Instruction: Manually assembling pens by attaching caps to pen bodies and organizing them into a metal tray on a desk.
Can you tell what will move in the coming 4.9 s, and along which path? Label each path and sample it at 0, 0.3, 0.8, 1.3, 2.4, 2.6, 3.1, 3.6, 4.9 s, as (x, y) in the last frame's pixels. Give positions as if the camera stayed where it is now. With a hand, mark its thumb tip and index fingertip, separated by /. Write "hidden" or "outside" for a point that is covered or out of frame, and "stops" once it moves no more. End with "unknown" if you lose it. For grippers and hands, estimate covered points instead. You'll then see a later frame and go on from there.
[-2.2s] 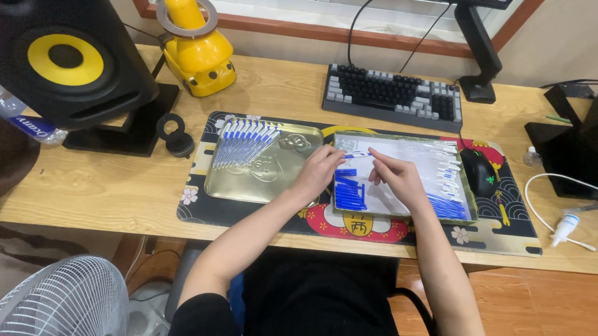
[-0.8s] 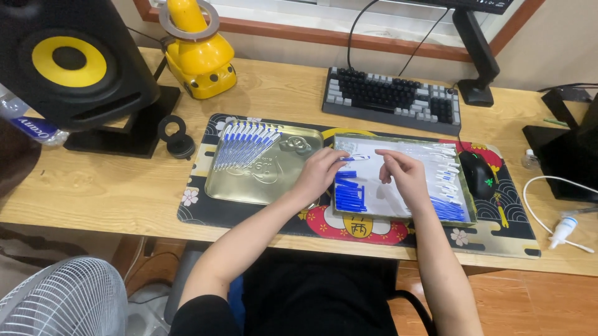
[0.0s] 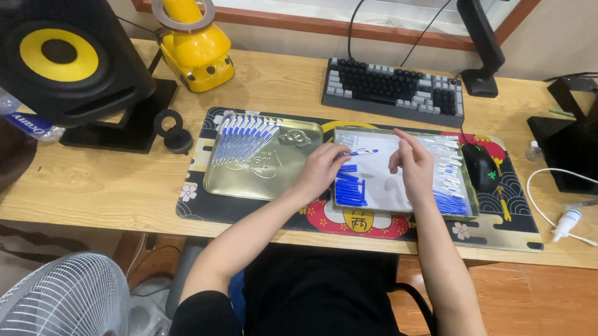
assembled blue and white pen: (354, 153) (352, 150) (301, 137) hidden (268, 147) stops
left hand: (350, 158)/(350, 151) (347, 158)/(347, 146) (303, 143)/(299, 139) (280, 140)/(282, 140) (326, 154)/(326, 151) (331, 157)/(333, 154) (332, 157)/(334, 156) (333, 159)/(334, 158) (350, 160)/(356, 141)
right hand: (403, 143)/(393, 130) (399, 144)/(389, 135) (398, 147)/(388, 137) (394, 148)/(385, 141) (384, 154)/(375, 149) (382, 156)/(374, 151) (354, 187)/(352, 178) (380, 152)/(378, 141) (355, 160)/(349, 154)

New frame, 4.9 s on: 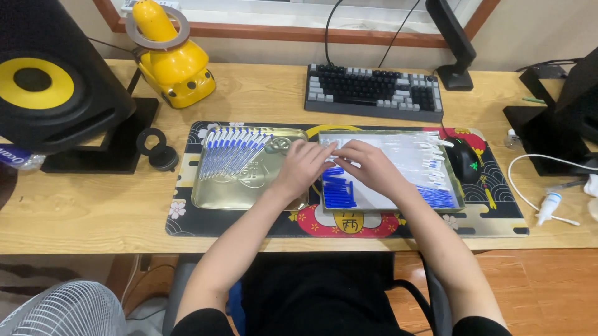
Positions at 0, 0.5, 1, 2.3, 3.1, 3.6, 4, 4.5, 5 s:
clear pen barrel with white clip: (335, 157) (312, 130) (313, 131) (324, 140) (330, 149) stops
small metal pen spring: hidden hidden hidden (353, 135) (345, 146) (345, 144) (344, 145) (344, 144) hidden
left hand: (333, 162)/(338, 143) (306, 144)/(308, 135) (306, 145)/(308, 136) (316, 150)/(317, 143) (322, 158)/(324, 150) (323, 158)/(325, 150) (324, 160)/(326, 152) (323, 159)/(326, 151) (322, 156)/(322, 148)
right hand: (338, 161)/(332, 157) (345, 163)/(338, 153) (338, 156)/(334, 155) (358, 140)/(355, 129) (348, 143)/(350, 133) (347, 144)/(350, 136) (348, 141)/(353, 130) (348, 142)/(352, 135) (378, 143)/(376, 129)

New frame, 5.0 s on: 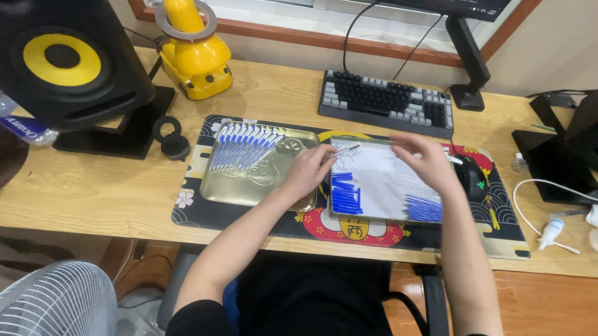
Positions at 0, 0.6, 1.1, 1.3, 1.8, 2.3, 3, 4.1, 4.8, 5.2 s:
blue ink refill: hidden hidden hidden hidden hidden hidden hidden (419, 208) (382, 151) (369, 148)
right hand: (393, 152)/(392, 139) (441, 206)/(445, 205) (446, 203)/(445, 206) (447, 203)/(445, 206) (437, 192)/(436, 189) (437, 193)/(438, 194) (377, 189)/(376, 184) (421, 219)/(421, 219) (386, 160)/(377, 146) (375, 156)/(366, 145)

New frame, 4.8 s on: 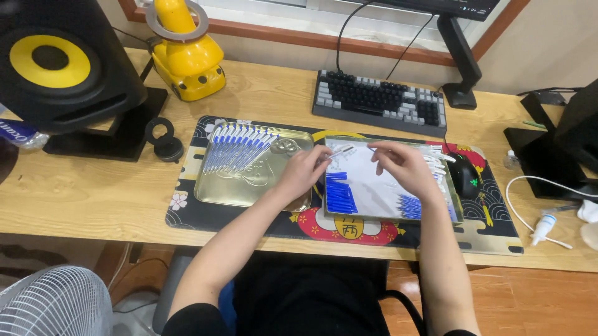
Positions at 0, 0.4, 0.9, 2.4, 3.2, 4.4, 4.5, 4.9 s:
blue ink refill: (376, 149) (363, 146) (349, 153) stops
right hand: (380, 158)/(371, 144) (369, 155)/(360, 144) (370, 159)/(358, 151) (347, 191)/(346, 184) (345, 196)/(344, 190) (348, 194)/(344, 188) (347, 194)/(344, 188) (352, 197)/(342, 184)

